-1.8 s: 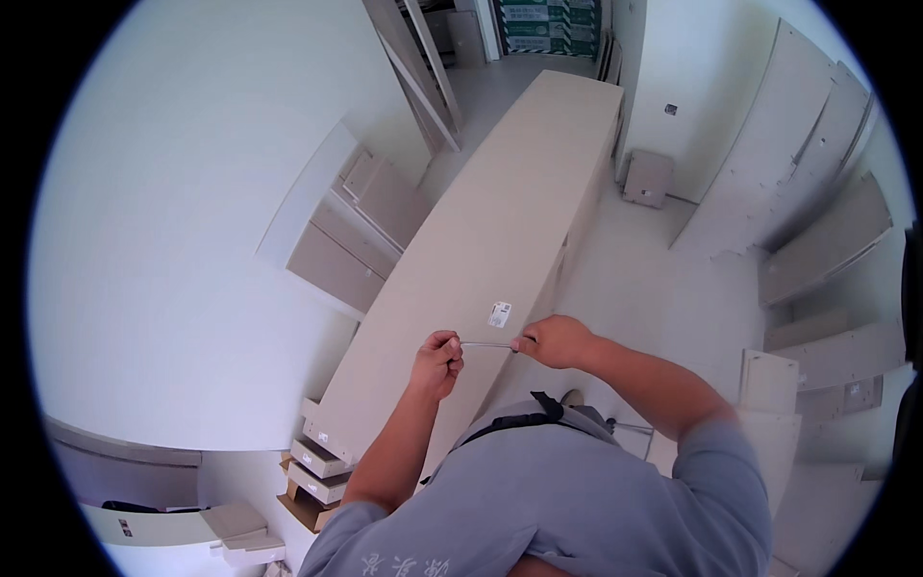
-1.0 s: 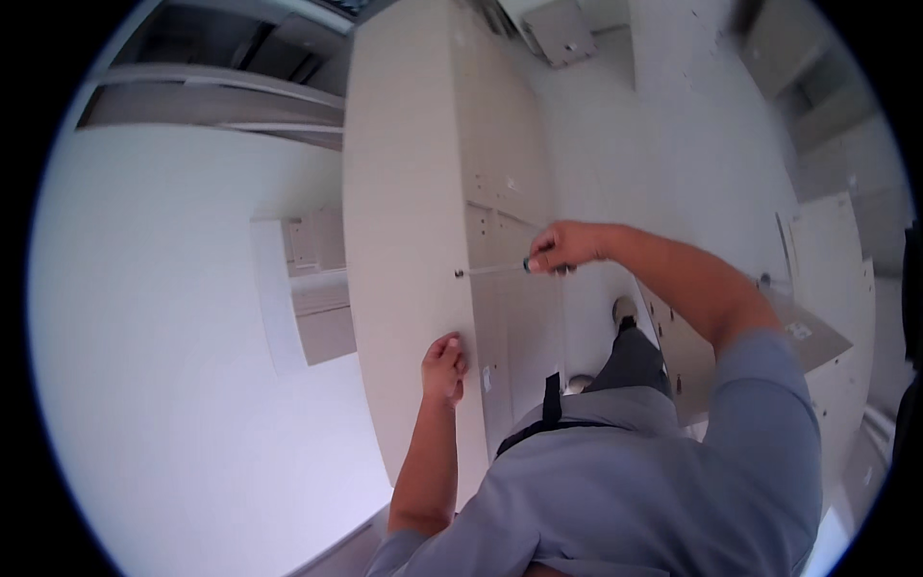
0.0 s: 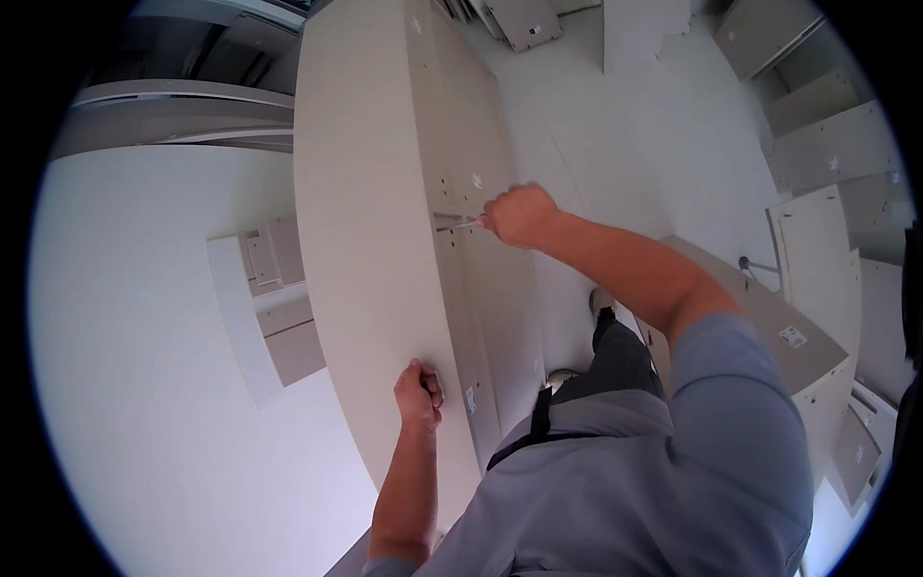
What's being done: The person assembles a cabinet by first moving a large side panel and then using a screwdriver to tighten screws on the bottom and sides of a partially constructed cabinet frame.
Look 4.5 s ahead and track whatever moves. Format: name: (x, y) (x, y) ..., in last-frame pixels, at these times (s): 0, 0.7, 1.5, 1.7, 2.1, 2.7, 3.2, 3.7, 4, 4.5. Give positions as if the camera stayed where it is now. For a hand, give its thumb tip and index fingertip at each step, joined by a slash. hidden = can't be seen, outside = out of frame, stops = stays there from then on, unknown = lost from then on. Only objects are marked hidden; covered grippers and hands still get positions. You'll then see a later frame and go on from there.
teal-handled screwdriver: (479, 222) (467, 226) (659, 249) (800, 326) (750, 412) (732, 243) (843, 115) hidden hidden hidden
beige cabinet panel with dowels: (757, 317) (757, 317) (757, 317) (757, 317) (710, 338) (699, 246) (755, 116) (796, 37) (787, 24) (794, 9)
handful of small dark cam lock fasteners: (427, 381) (420, 382) (416, 393) (419, 390) (424, 380) (446, 284) (456, 110) (529, 35) (566, 73) hidden
left hand: (413, 360)/(426, 374) (409, 361)/(421, 374) (417, 382)/(409, 367) (411, 375)/(411, 368) (417, 360)/(423, 358) (443, 257)/(451, 257) (464, 95)/(468, 88) (531, 24)/(535, 20) (563, 61)/(566, 61) (522, 63)/(522, 58)
right hand: (483, 230)/(504, 223) (475, 228)/(500, 230) (668, 274)/(689, 259) (782, 343)/(796, 340) (742, 410)/(752, 388) (716, 248)/(736, 222) (813, 102)/(837, 99) unknown

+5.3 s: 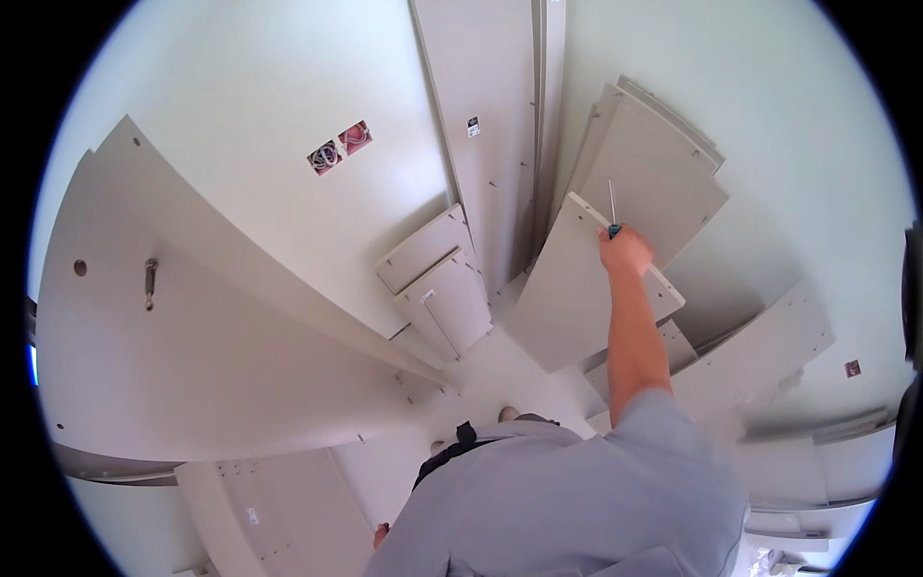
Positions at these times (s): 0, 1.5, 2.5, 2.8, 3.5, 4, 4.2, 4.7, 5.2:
teal-handled screwdriver: (614, 224) (422, 496) outside outside outside outside outside outside outside
left hand: (382, 517)/(387, 517) (346, 563)/(365, 566) outside outside outside outside outside outside outside
right hand: (604, 232)/(619, 235) (435, 502)/(425, 490) outside outside outside outside outside outside outside

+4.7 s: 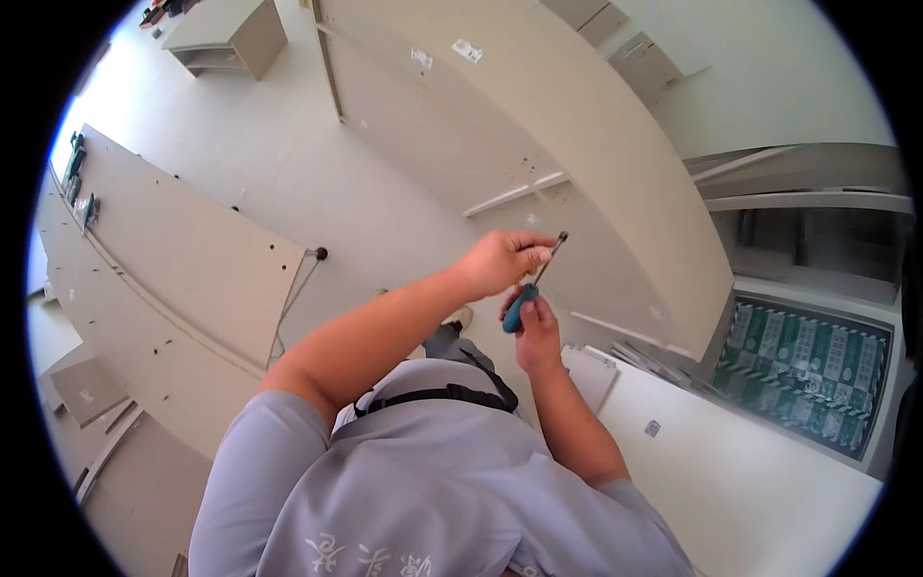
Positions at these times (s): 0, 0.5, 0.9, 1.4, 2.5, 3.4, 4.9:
teal-handled screwdriver: (531, 290) (558, 242) (560, 236) (560, 231) (561, 236) (514, 324) (534, 228)
handful of small dark cam lock fasteners: hidden (362, 321) (375, 326) (372, 312) hidden hidden (359, 345)
small metal cam lock: (562, 235) (582, 196) (577, 189) (580, 191) hidden hidden hidden
left hand: (542, 248)/(543, 247) (364, 297)/(378, 307) (373, 301)/(387, 311) (371, 291)/(385, 302) (388, 303)/(394, 306) (488, 288)/(488, 277) (363, 323)/(366, 324)
right hand: (528, 301)/(517, 289) (555, 246)/(549, 245) (559, 237)/(554, 242) (553, 221)/(553, 232) (563, 235)/(544, 242) (521, 320)/(508, 333) (544, 219)/(524, 229)

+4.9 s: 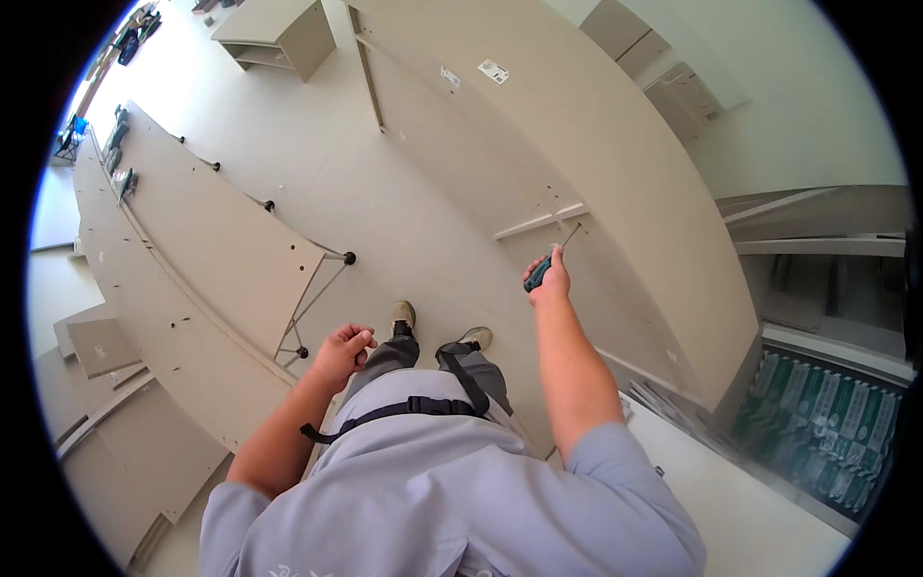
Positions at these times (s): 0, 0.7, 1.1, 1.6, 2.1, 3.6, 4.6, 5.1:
teal-handled screwdriver: (552, 257) (483, 336) (488, 351) (511, 347) (569, 288) (574, 263) (489, 363) (506, 383)
handful of small dark cam lock fasteners: (361, 353) hidden hidden hidden hidden (361, 335) (417, 324) hidden
left hand: (367, 333)/(371, 334) (400, 310)/(410, 311) (447, 309)/(455, 313) (490, 323)/(502, 316) (408, 325)/(413, 320) (376, 315)/(382, 319) (436, 304)/(443, 313) (474, 326)/(480, 326)
right hand: (563, 249)/(542, 257) (487, 328)/(488, 342) (486, 355)/(498, 358) (506, 357)/(508, 350) (575, 287)/(559, 291) (587, 261)/(565, 265) (485, 374)/(499, 378) (503, 390)/(505, 400)

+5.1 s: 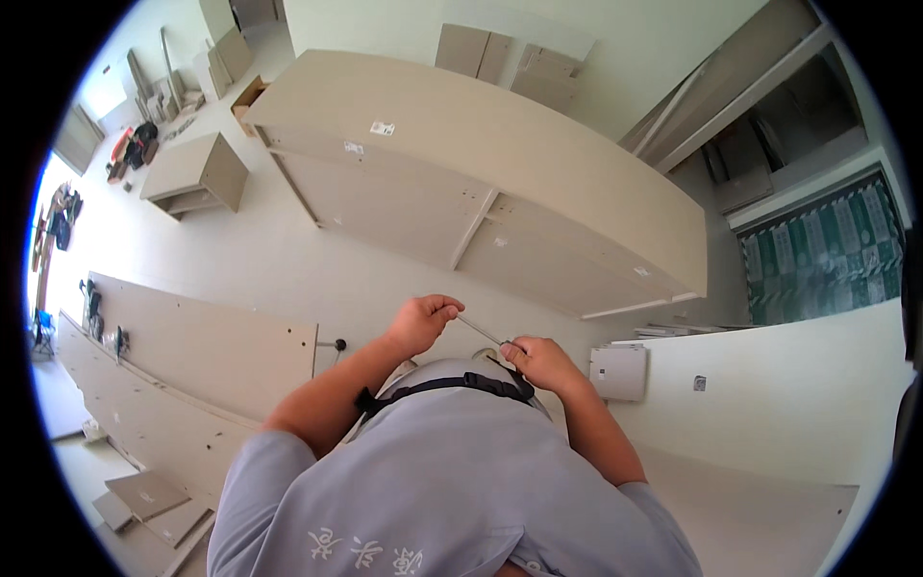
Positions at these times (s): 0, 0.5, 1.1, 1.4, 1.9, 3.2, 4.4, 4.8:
teal-handled screwdriver: (503, 345) (504, 333) (510, 292) (497, 267) (496, 261) (495, 269) (582, 312) (594, 301)
handful of small dark cam lock fasteners: hidden hidden hidden (336, 386) (354, 400) (343, 356) (563, 263) (537, 247)
small metal cam lock: hidden hidden (507, 243) (502, 223) (502, 223) hidden hidden hidden
left hand: (455, 310)/(461, 310) (468, 290)/(476, 289) (386, 295)/(394, 303) (327, 365)/(338, 368) (344, 380)/(354, 385) (347, 338)/(350, 340) (579, 259)/(574, 262) (566, 256)/(566, 255)
right hand: (503, 349)/(512, 362) (502, 343)/(504, 342) (503, 294)/(504, 296) (492, 265)/(492, 272) (486, 258)/(491, 268) (496, 264)/(489, 281) (576, 330)/(586, 320) (582, 312)/(594, 308)

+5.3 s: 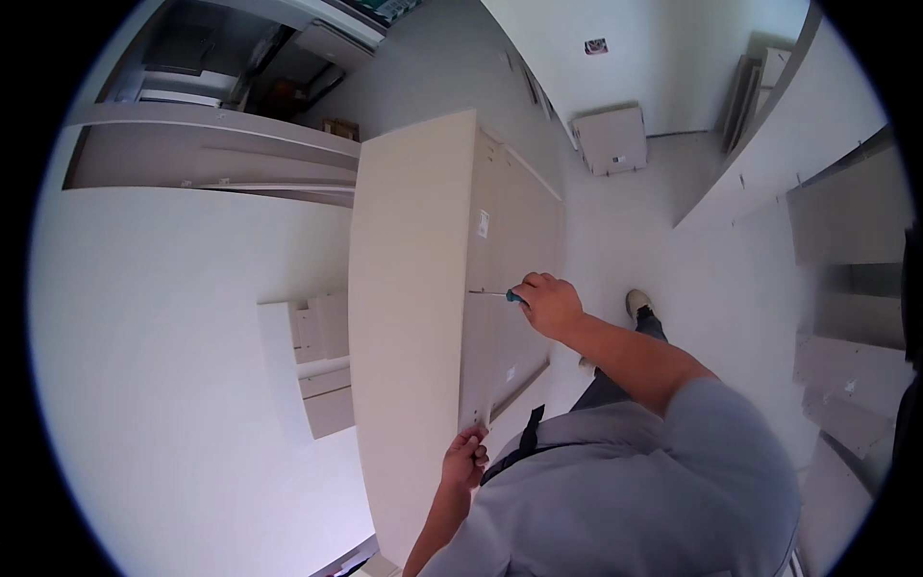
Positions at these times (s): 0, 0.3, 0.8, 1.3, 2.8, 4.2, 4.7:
teal-handled screwdriver: (511, 296) (516, 290) (517, 294) (556, 368) (538, 309) (595, 299) (632, 328)
handful of small dark cam lock fasteners: (489, 435) (484, 449) (486, 437) hidden (430, 376) (422, 374) (418, 379)
left hand: (473, 436)/(477, 428) (478, 431)/(484, 429) (485, 414)/(488, 408) (501, 371)/(505, 364) (417, 359)/(429, 367) (412, 362)/(415, 357) (404, 370)/(409, 366)
right hand: (523, 305)/(522, 293) (525, 292)/(534, 290) (524, 285)/(539, 306) (560, 374)/(573, 366) (546, 316)/(547, 312) (594, 318)/(615, 315) (626, 347)/(641, 335)

